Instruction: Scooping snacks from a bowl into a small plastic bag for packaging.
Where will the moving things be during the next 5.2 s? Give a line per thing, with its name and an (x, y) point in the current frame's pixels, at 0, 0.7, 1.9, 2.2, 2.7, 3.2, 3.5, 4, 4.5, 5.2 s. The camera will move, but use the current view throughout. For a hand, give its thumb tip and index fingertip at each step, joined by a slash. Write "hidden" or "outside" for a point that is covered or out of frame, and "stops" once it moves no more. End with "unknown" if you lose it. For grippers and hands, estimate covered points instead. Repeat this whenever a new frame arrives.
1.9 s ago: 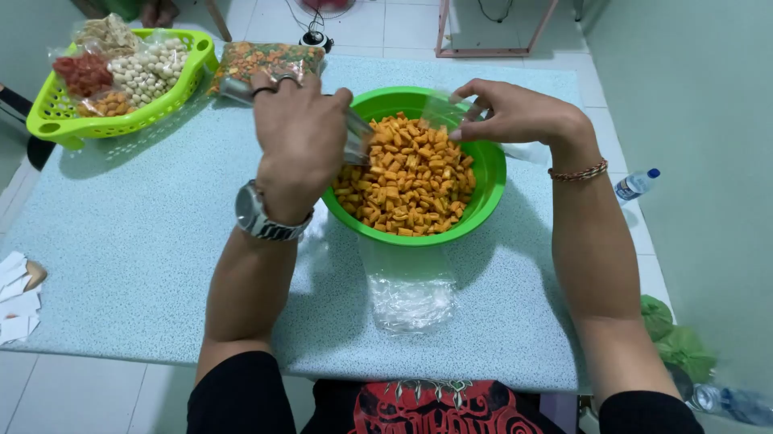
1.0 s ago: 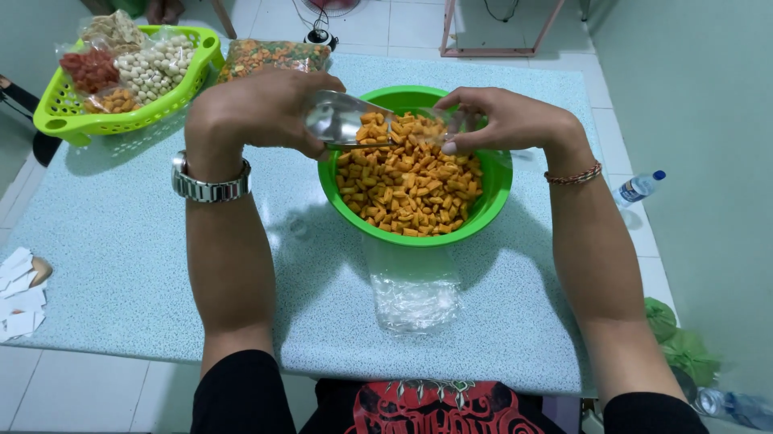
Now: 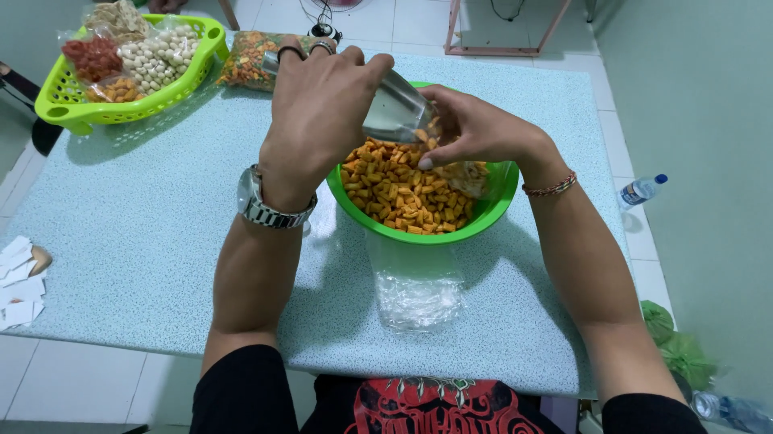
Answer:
metal scoop: (384, 106) (388, 107) (378, 105) (384, 100) (384, 90) (351, 112) (373, 130) (381, 126) stops
small clear plastic bag: (457, 166) (461, 166) (465, 170) (464, 168) (463, 166) (461, 166) (461, 159) (456, 147) (454, 144) (452, 127)
left hand: (353, 115)/(377, 71) (388, 108)/(379, 83) (364, 139)/(390, 66) (347, 106)/(389, 62) (327, 83)/(380, 45) (347, 154)/(332, 96) (368, 164)/(346, 136) (428, 133)/(439, 107) (433, 79)/(431, 79) (448, 109)/(434, 79)
right hand: (423, 168)/(401, 104) (460, 159)/(426, 117) (439, 158)/(410, 113) (440, 159)/(411, 109) (438, 141)/(417, 103) (434, 133)/(419, 129) (438, 118)/(438, 121) (448, 93)/(443, 96) (450, 88)/(443, 88) (465, 55)/(461, 51)

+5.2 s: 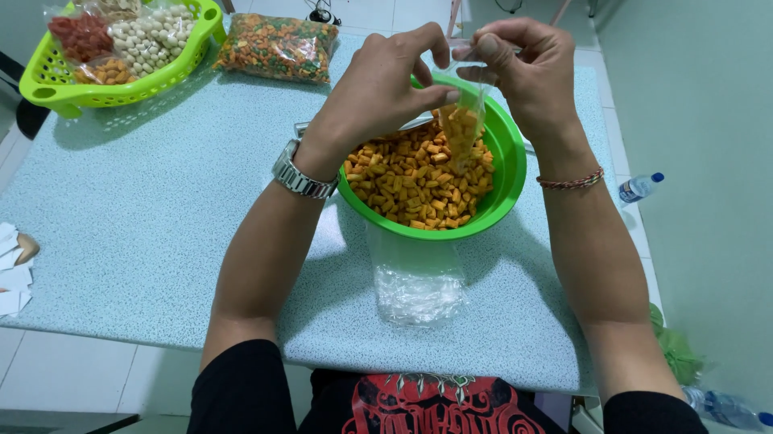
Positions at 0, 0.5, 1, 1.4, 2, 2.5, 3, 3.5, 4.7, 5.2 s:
small clear plastic bag: (461, 118) (440, 82) (450, 77) (455, 58) (451, 53) (440, 74) (446, 71) (442, 76) (424, 112) (434, 96)
left hand: (459, 99)/(445, 67) (440, 16)/(428, 22) (445, 54)/(436, 56) (458, 79)/(435, 52) (444, 76)/(433, 54) (453, 51)/(432, 49) (452, 68)/(441, 48) (431, 18)/(413, 19) outside outside
right hand: (479, 42)/(475, 39) (423, 137)/(414, 51) (432, 94)/(430, 56) (445, 80)/(438, 49) (445, 84)/(442, 41) (439, 92)/(438, 46) (449, 83)/(440, 61) (450, 88)/(440, 64) (433, 131)/(419, 114) (445, 103)/(433, 88)

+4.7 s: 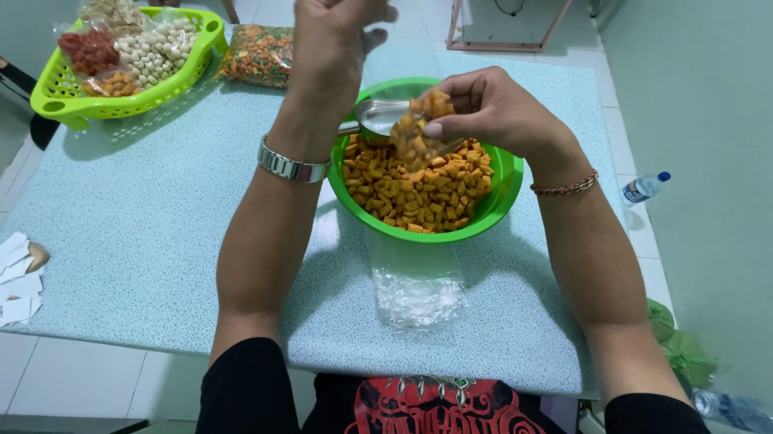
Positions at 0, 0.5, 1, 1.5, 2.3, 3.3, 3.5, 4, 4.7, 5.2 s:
metal scoop: (377, 117) (377, 117) (377, 117) (377, 117) (377, 117) (377, 117) (382, 115) (364, 114) (363, 108) (369, 118)
small clear plastic bag: (418, 116) (428, 100) (433, 105) (438, 103) (439, 109) (444, 138) (442, 143) (466, 116) (464, 95) (466, 96)
left hand: outside outside (391, 17)/(376, 11) (395, 18)/(361, 9) (387, 37)/(373, 39) (373, 98)/(356, 65) (351, 153)/(341, 119) (304, 103)/(325, 100) (293, 77)/(311, 95) (312, 106)/(315, 116)
right hand: (427, 135)/(413, 118) (438, 107)/(427, 93) (437, 123)/(424, 96) (436, 123)/(424, 116) (437, 141)/(419, 115) (468, 147)/(463, 146) (464, 153)/(468, 152) (488, 122)/(480, 112) (478, 95)/(474, 87) (473, 95)/(476, 85)

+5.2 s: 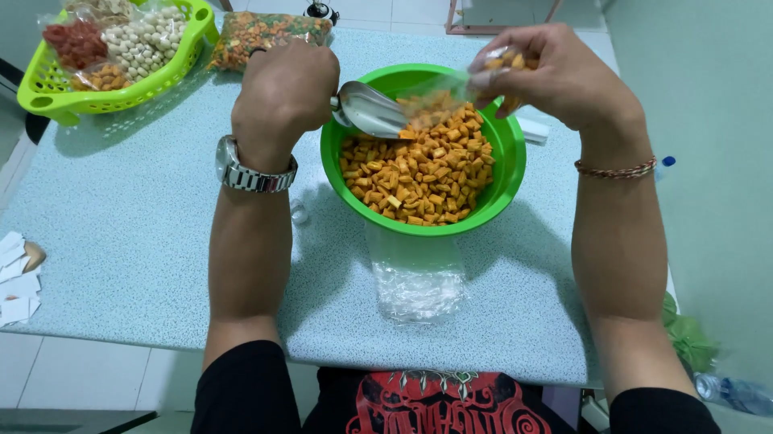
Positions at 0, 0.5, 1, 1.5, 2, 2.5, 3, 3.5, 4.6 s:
metal scoop: (365, 110) (370, 115) (370, 115) (371, 116) (372, 111) (374, 126) (391, 118) (388, 106) (353, 92)
small clear plastic bag: (465, 84) (442, 70) (420, 92) (455, 70) (463, 71) (466, 91) (462, 90) (470, 90) (459, 93)
left hand: (306, 98)/(309, 108) (432, 35)/(412, 21) outside/(377, 20) (357, 142)/(332, 104) (364, 150)/(342, 99) (356, 138)/(339, 134) (386, 130)/(361, 123) (382, 137)/(375, 73) (342, 135)/(339, 57)
right hand: (472, 83)/(476, 73) (447, 51)/(404, 57) (412, 131)/(393, 103) (438, 75)/(429, 66) (460, 39)/(445, 34) (451, 46)/(451, 55) (453, 41)/(469, 26) (472, 74)/(490, 51) (490, 67)/(456, 55)

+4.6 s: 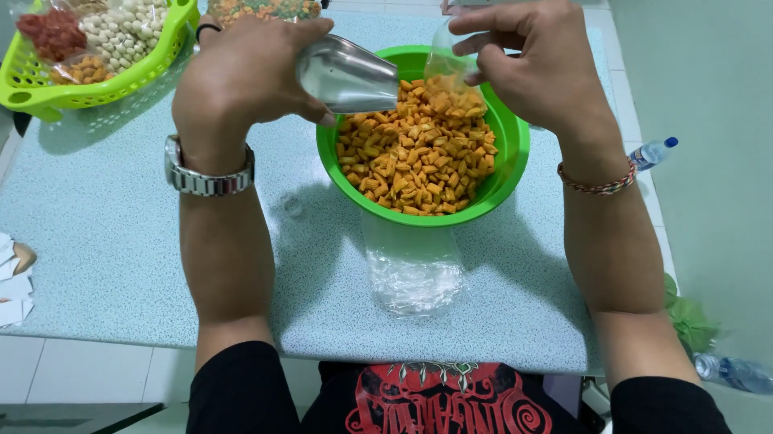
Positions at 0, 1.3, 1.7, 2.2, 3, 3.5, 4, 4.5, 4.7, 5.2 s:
metal scoop: (342, 76) (304, 49) (336, 65) (375, 46) (354, 22) (382, 86) (388, 94) (366, 78) (347, 63) (325, 54)
small clear plastic bag: (453, 75) (429, 89) (411, 104) (420, 94) (455, 72) (473, 70) (467, 71) (469, 71) (463, 74) (414, 93)
left hand: (332, 122)/(326, 39) (298, 115)/outside (330, 121)/outside (309, 41)/outside (306, 66)/outside (357, 92)/(372, 48) (372, 125)/(387, 57) (345, 121)/(355, 33) (326, 111)/(331, 8) (313, 112)/outside
right hand: (486, 45)/(450, 33) (448, 76)/(418, 47) (412, 100)/(396, 62) (427, 87)/(402, 58) (485, 48)/(456, 9) (523, 37)/(482, 9) (519, 41)/(487, 20) (516, 38)/(496, 8) (495, 45)/(464, 10) (419, 99)/(404, 49)

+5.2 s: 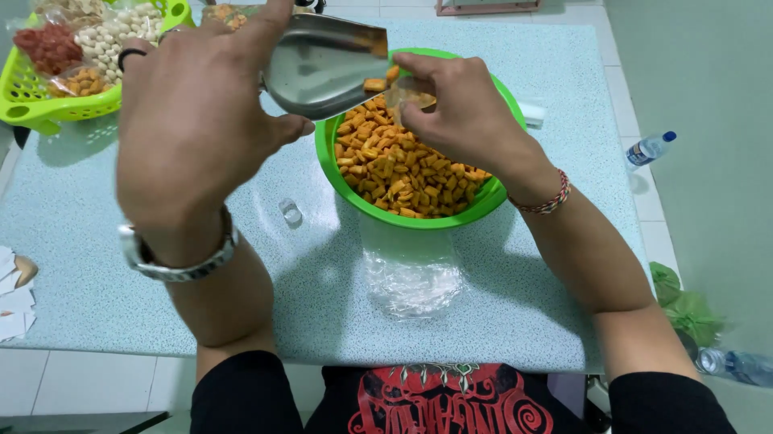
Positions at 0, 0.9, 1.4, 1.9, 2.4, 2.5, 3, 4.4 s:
metal scoop: (316, 66) (377, 41) (379, 39) (379, 40) (374, 39) (363, 37) (326, 63) hidden
small clear plastic bag: (407, 100) (423, 100) (418, 100) (423, 95) (424, 94) (427, 92) (459, 83) (424, 102)
left hand: (307, 122)/(292, 7) (316, 44)/outside (319, 41)/outside (331, 38)/outside (317, 45)/outside (290, 42)/outside (271, 91)/outside (427, 101)/(392, 116)
right hand: (412, 106)/(396, 57) (415, 78)/(410, 34) (401, 81)/(413, 33) (421, 64)/(408, 52) (440, 61)/(412, 52) (445, 61)/(418, 49) (471, 48)/(484, 19) (432, 80)/(425, 79)

